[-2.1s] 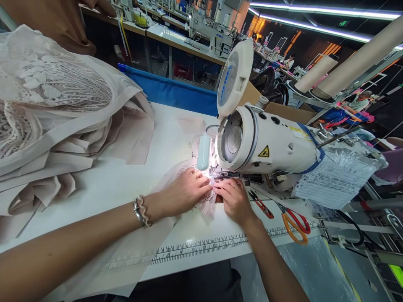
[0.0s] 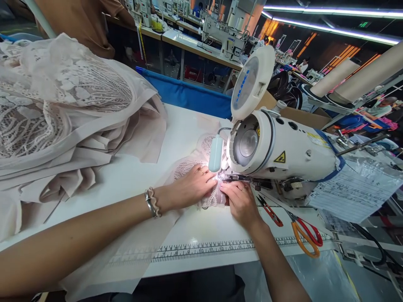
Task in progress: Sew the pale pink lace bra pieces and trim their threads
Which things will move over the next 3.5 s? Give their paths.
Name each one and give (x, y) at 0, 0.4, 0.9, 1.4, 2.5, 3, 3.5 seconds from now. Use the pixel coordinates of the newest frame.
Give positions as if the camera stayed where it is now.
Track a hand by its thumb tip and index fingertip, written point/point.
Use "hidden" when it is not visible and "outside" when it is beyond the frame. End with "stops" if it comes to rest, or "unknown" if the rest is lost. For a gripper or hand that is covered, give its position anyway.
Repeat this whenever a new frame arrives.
pale pink lace bra piece: (198, 171) (194, 168) (194, 164) (194, 156) (190, 148) (191, 147) (189, 143)
left hand: (211, 185)/(210, 190) (213, 196)/(218, 201) (208, 190)/(223, 190) (209, 184)/(221, 185) (209, 178)/(212, 177) (209, 179)/(212, 176) (198, 159)/(204, 152)
right hand: (231, 192)/(218, 189) (231, 193)/(222, 197) (232, 191)/(223, 193) (233, 191)/(221, 190) (248, 183)/(248, 182) (254, 161)/(236, 165) unknown

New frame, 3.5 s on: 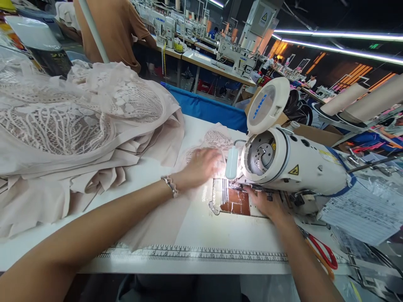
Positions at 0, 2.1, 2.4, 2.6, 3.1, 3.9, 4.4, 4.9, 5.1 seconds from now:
pale pink lace bra piece: (205, 151) hidden outside outside outside outside outside outside outside

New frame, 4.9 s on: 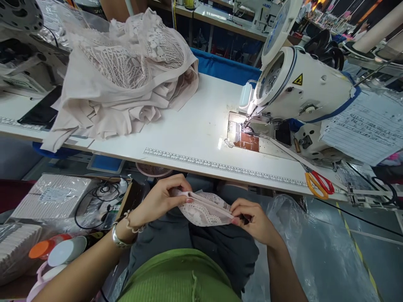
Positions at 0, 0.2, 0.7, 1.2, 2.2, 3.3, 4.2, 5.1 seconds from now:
pale pink lace bra piece: (205, 210) (205, 206) (207, 202) (212, 215) (210, 215) (212, 217) (214, 210) (203, 201)
red and black thread snips: (244, 220) (246, 213) (245, 205) (222, 216) (242, 206) (231, 205) hidden (219, 203)
left hand: (193, 196)/(191, 197) (192, 193)/(189, 196) (191, 194)/(188, 196) (212, 219)/(207, 219) (213, 204)/(203, 208) (219, 203)/(217, 211) (205, 202)/(201, 201) (198, 203)/(192, 202)
right hand: (230, 217)/(232, 224) (231, 208)/(234, 214) (234, 199)/(233, 201) (212, 214)/(214, 217) (228, 201)/(233, 204) (220, 200)/(220, 200) (237, 197)/(235, 203) (214, 199)/(208, 191)

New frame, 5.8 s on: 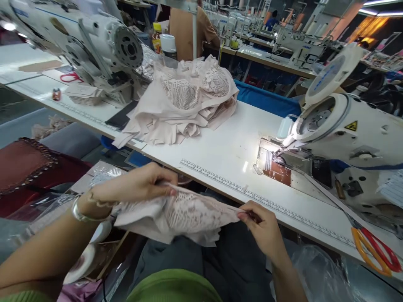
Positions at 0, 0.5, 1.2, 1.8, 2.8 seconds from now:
pale pink lace bra piece: (183, 215) (187, 186) (187, 187) (200, 221) hidden
red and black thread snips: (253, 217) (231, 182) (236, 192) (267, 227) hidden
left hand: (180, 190)/(168, 197) (178, 157)/(178, 157) (181, 157)/(177, 158) (196, 204)/(188, 208) unknown
right hand: (239, 210)/(238, 216) (232, 184)/(231, 182) (243, 198)/(232, 186) (264, 212)/(258, 209) (336, 197)/(323, 179)

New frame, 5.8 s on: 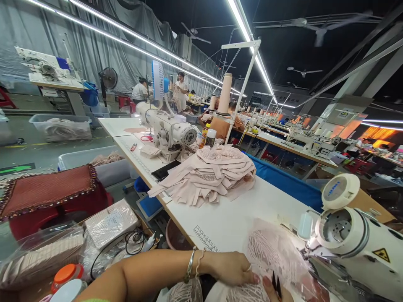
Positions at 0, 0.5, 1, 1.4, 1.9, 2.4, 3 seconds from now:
pale pink lace bra piece: (268, 264) (268, 261) (256, 281) (250, 298) (266, 291) outside outside
red and black thread snips: hidden (275, 275) (255, 288) (261, 289) outside (325, 291) (312, 287)
left hand: (259, 279)/(239, 279) (262, 265)/(257, 288) (256, 236)/(248, 248) (261, 239)/(246, 255) unknown

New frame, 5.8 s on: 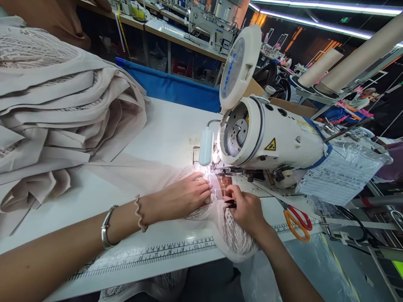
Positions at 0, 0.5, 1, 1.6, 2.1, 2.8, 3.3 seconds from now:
pale pink lace bra piece: (217, 211) (218, 206) (216, 202) (218, 201) (218, 194) (217, 192) (215, 186)
red and black thread snips: (230, 203) (224, 195) (225, 193) (231, 197) (227, 191) (229, 195) (228, 190)
right hand: (231, 200)/(224, 191) (231, 194)/(215, 177) (228, 190)/(214, 181) (231, 195)/(225, 188) (235, 188)/(215, 178) (237, 188)/(217, 183) (234, 188)/(216, 177)

